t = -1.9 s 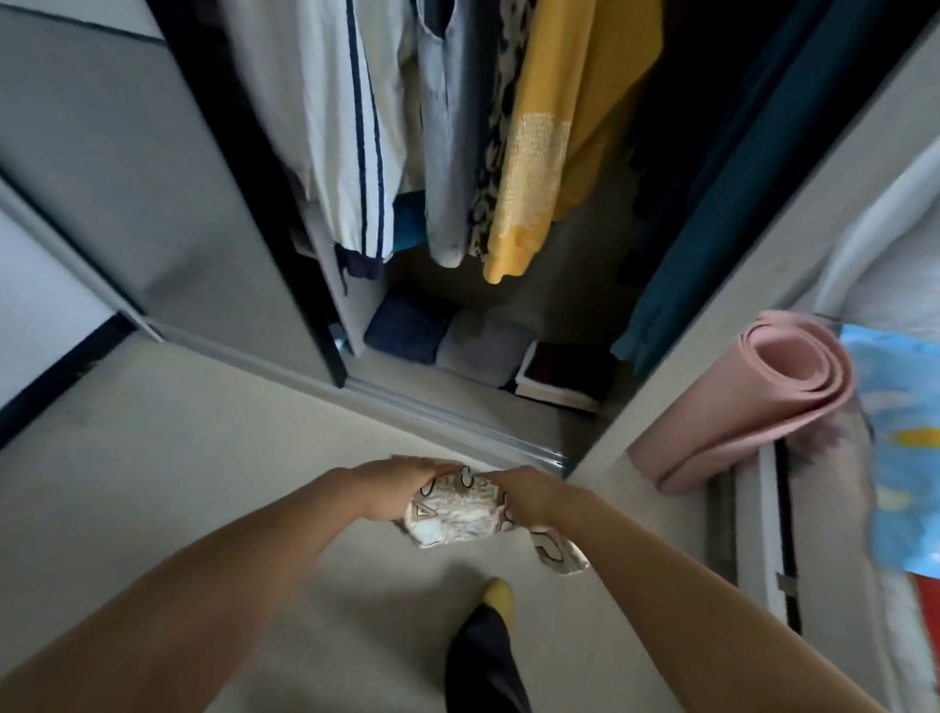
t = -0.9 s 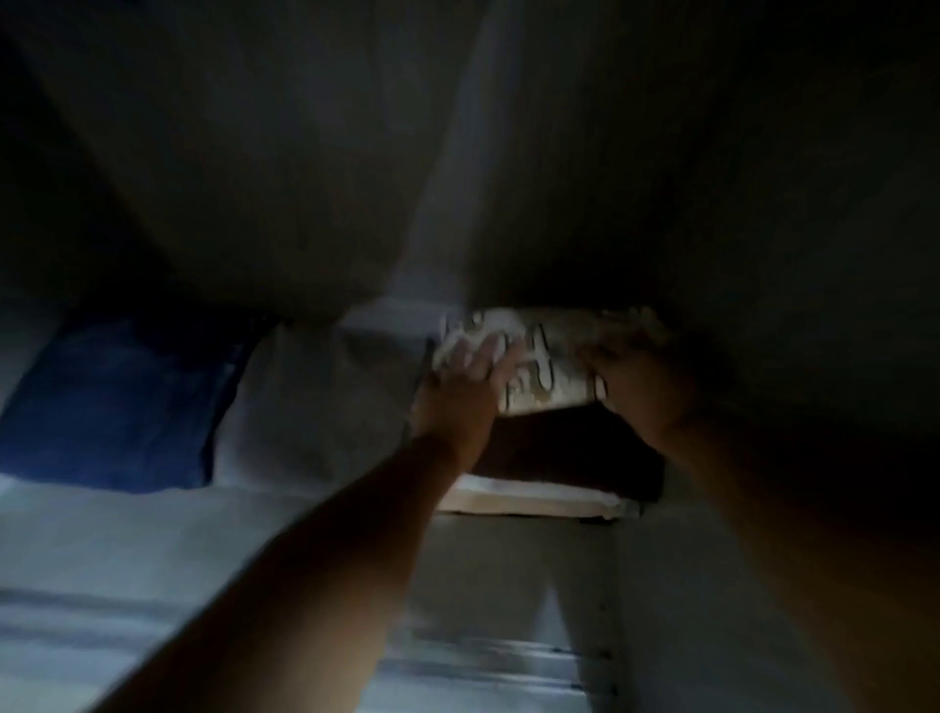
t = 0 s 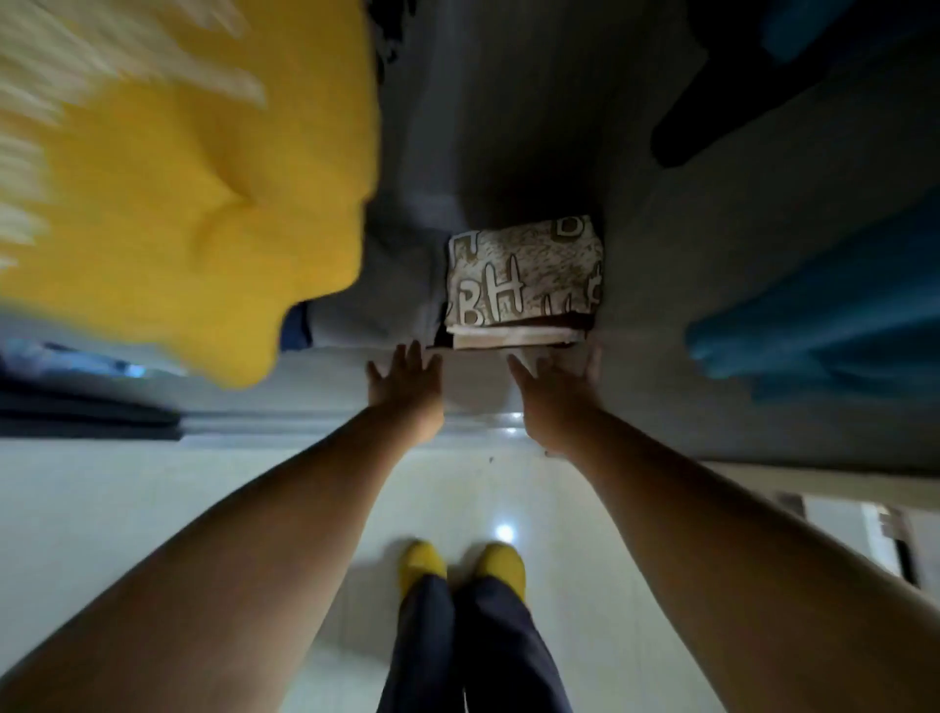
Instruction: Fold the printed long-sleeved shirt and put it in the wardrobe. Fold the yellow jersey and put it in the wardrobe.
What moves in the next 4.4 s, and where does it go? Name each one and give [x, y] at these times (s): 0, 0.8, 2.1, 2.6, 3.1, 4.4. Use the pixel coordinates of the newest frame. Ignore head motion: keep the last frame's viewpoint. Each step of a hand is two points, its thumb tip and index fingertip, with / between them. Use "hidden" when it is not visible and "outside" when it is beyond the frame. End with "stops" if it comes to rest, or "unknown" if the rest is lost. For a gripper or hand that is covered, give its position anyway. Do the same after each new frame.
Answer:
left hand: [427, 394]/[432, 346] [822, 648]/[759, 590] outside outside outside unknown
right hand: [534, 401]/[512, 343] [915, 667]/[856, 617] outside outside outside unknown

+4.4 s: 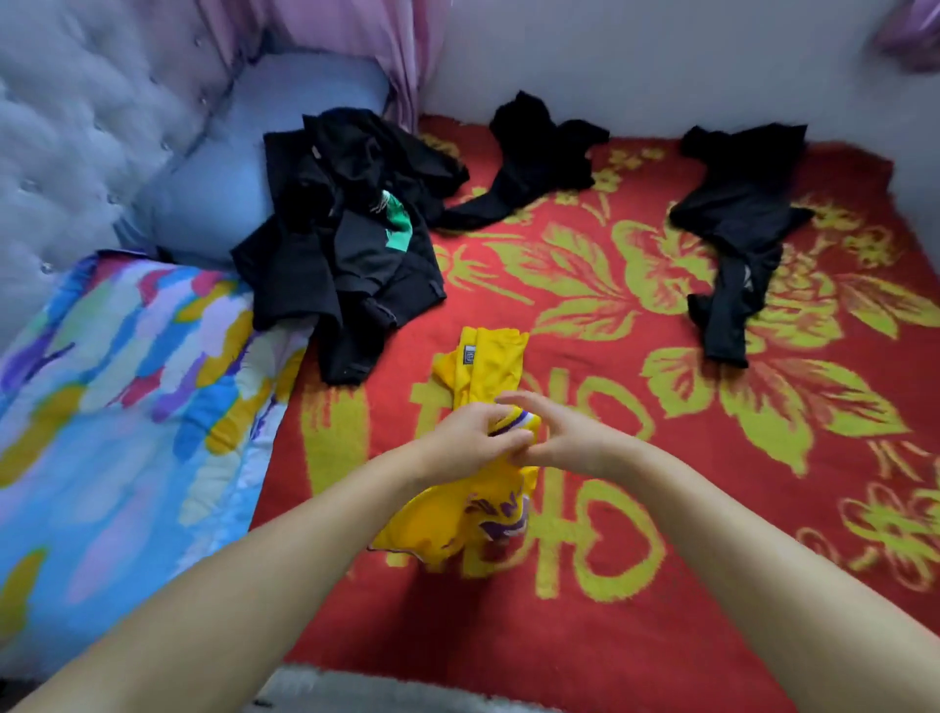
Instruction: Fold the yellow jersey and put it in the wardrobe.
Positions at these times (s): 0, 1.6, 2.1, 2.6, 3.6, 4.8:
yellow basketball jersey: [467, 478] [669, 224] hidden [886, 90] outside [575, 410]
left hand: [531, 431]/[516, 450] outside unknown
right hand: [508, 454]/[491, 405] outside unknown

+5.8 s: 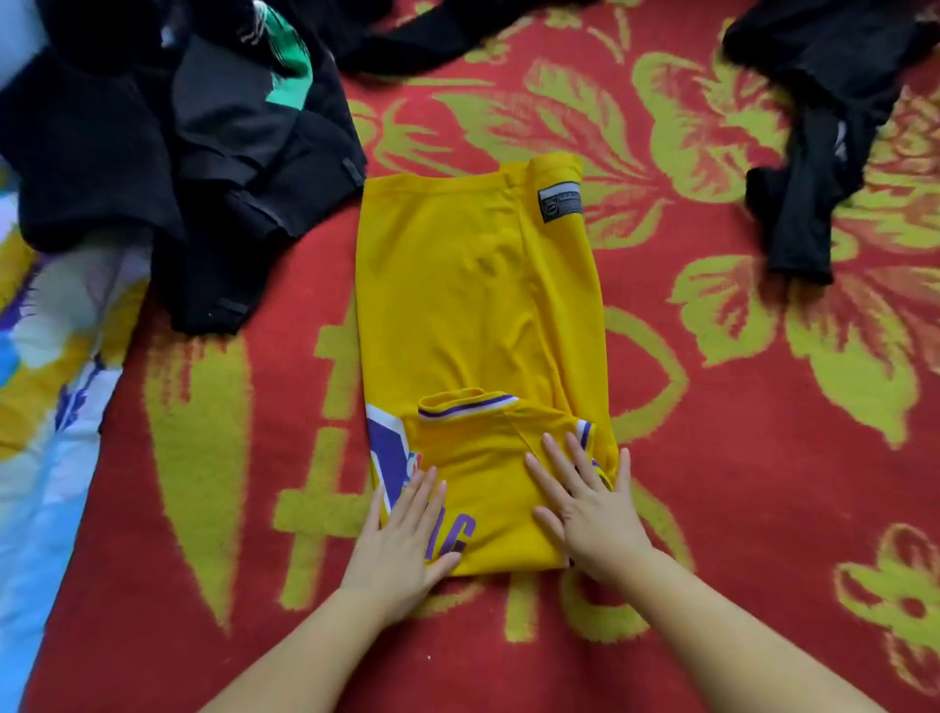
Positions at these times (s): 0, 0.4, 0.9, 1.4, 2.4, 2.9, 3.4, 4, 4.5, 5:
yellow basketball jersey: [482, 375] [487, 375] [489, 458] [482, 409] [482, 409] [482, 447] [473, 433] [474, 431] [469, 418] [482, 482]
left hand: [463, 548]/[440, 491] [408, 554]/[436, 494] [396, 621]/[389, 611] [396, 432]/[388, 457] [381, 556]/[439, 474] [378, 450]/[377, 460] [450, 410]/[429, 376] [442, 543]/[414, 439] [382, 477]/[423, 412] [471, 557]/[454, 485]
right hand: [531, 504]/[530, 461] [576, 610]/[525, 500] [600, 603]/[565, 624] [526, 435]/[528, 391] [590, 497]/[538, 443] [574, 389]/[555, 372] [479, 394]/[480, 359] [530, 531]/[494, 447] [562, 436]/[508, 393] [524, 516]/[511, 450]

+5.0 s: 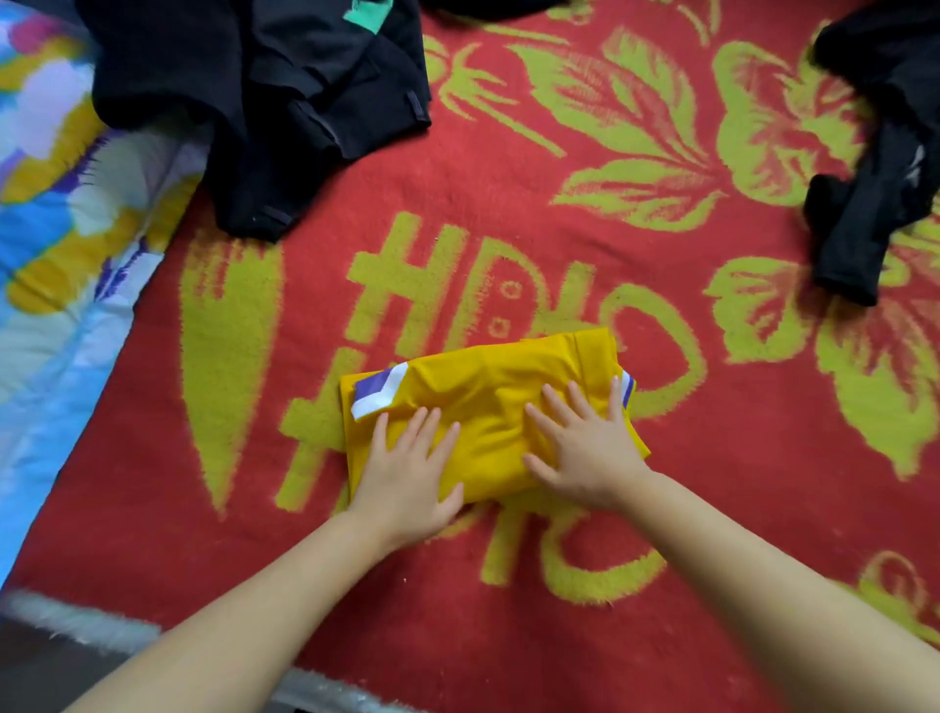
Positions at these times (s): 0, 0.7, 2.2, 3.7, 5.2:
yellow basketball jersey: [488, 416] [481, 412] [579, 400] [549, 434] outside
left hand: [464, 482]/[460, 415] [386, 386]/[379, 344] [565, 376]/[561, 332] [485, 536]/[513, 461] outside
right hand: [523, 452]/[521, 394] [392, 552]/[376, 477] [577, 428]/[584, 389] [535, 554]/[529, 475] outside

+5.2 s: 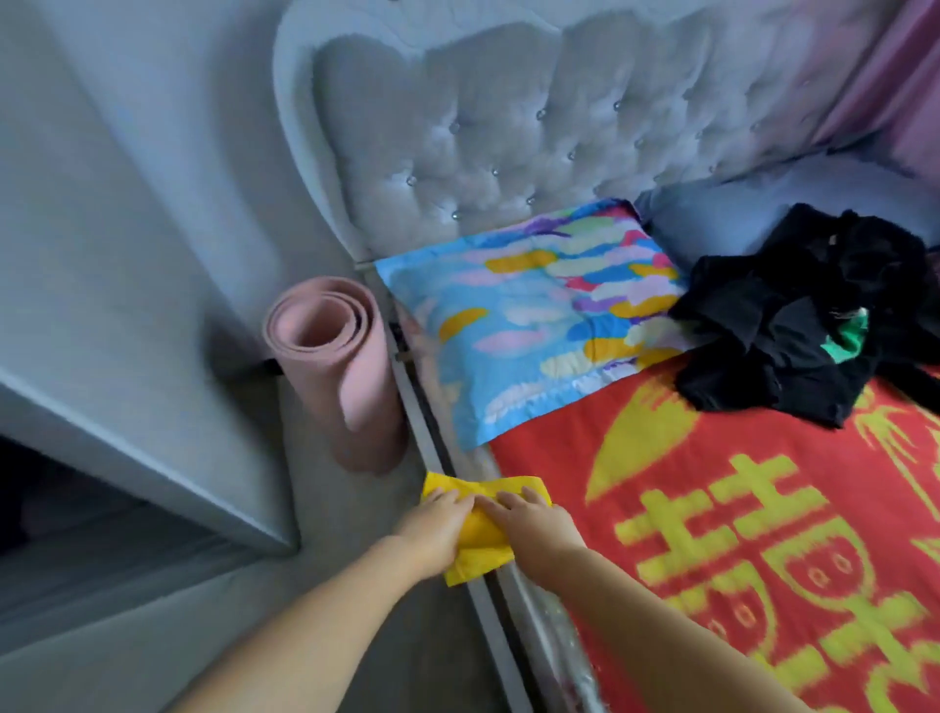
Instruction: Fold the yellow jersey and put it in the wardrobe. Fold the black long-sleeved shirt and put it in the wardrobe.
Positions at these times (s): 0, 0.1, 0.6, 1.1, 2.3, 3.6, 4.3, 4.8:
yellow basketball jersey: [482, 526] [382, 549] outside outside [86, 432] outside hidden hidden
left hand: [454, 533]/[470, 487] [376, 554]/[394, 506] outside [12, 575]/[33, 544] [100, 492]/[107, 450] [181, 629]/[216, 596] outside outside
right hand: [518, 532]/[475, 484] [424, 540]/[388, 501] outside [53, 545]/[54, 542] [119, 485]/[108, 455] [243, 697]/[266, 690] outside outside

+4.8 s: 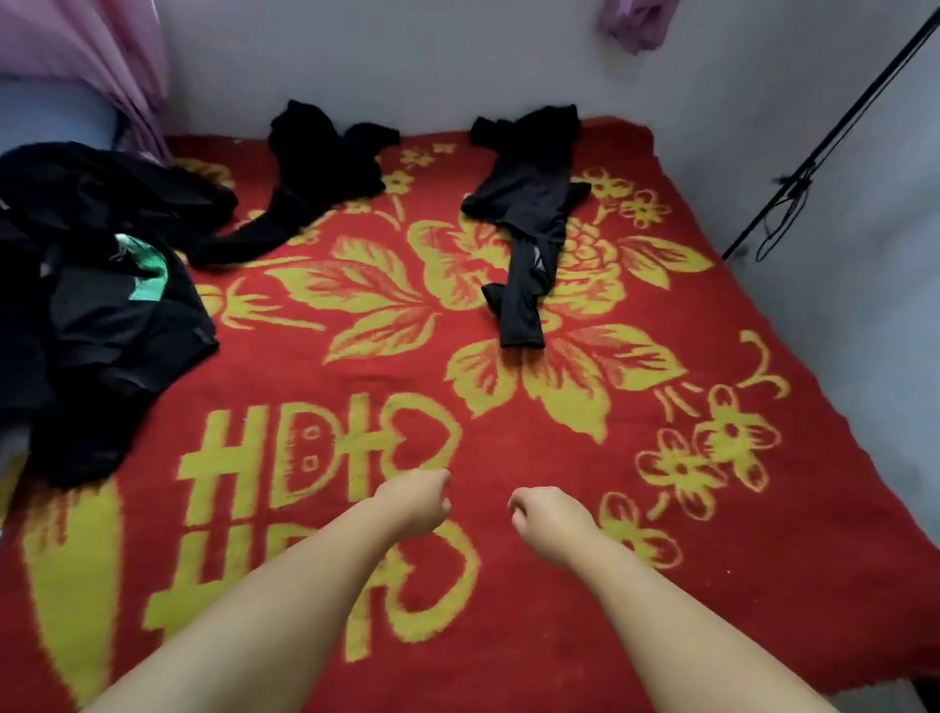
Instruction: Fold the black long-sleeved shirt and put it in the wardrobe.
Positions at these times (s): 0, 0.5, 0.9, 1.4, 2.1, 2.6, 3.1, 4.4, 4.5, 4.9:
black long-sleeved shirt: [527, 279] [527, 279] [525, 279] [544, 332] [445, 443] [354, 368] [393, 261] [472, 281] [447, 242] [516, 392]
left hand: [445, 491]/[444, 475] [496, 401]/[481, 376] [494, 416]/[477, 390] [500, 408]/[478, 382] [309, 447]/[321, 450] [36, 263]/[37, 267] outside [370, 312]/[361, 298] [327, 218]/[327, 199] [747, 274]/[709, 308]
right hand: [518, 503]/[508, 505] [537, 367]/[527, 336] [526, 330]/[509, 325] [536, 412]/[534, 418] [475, 497]/[462, 489] [550, 294]/[524, 288] [840, 36]/[830, 21] outside outside [545, 82]/[532, 170]

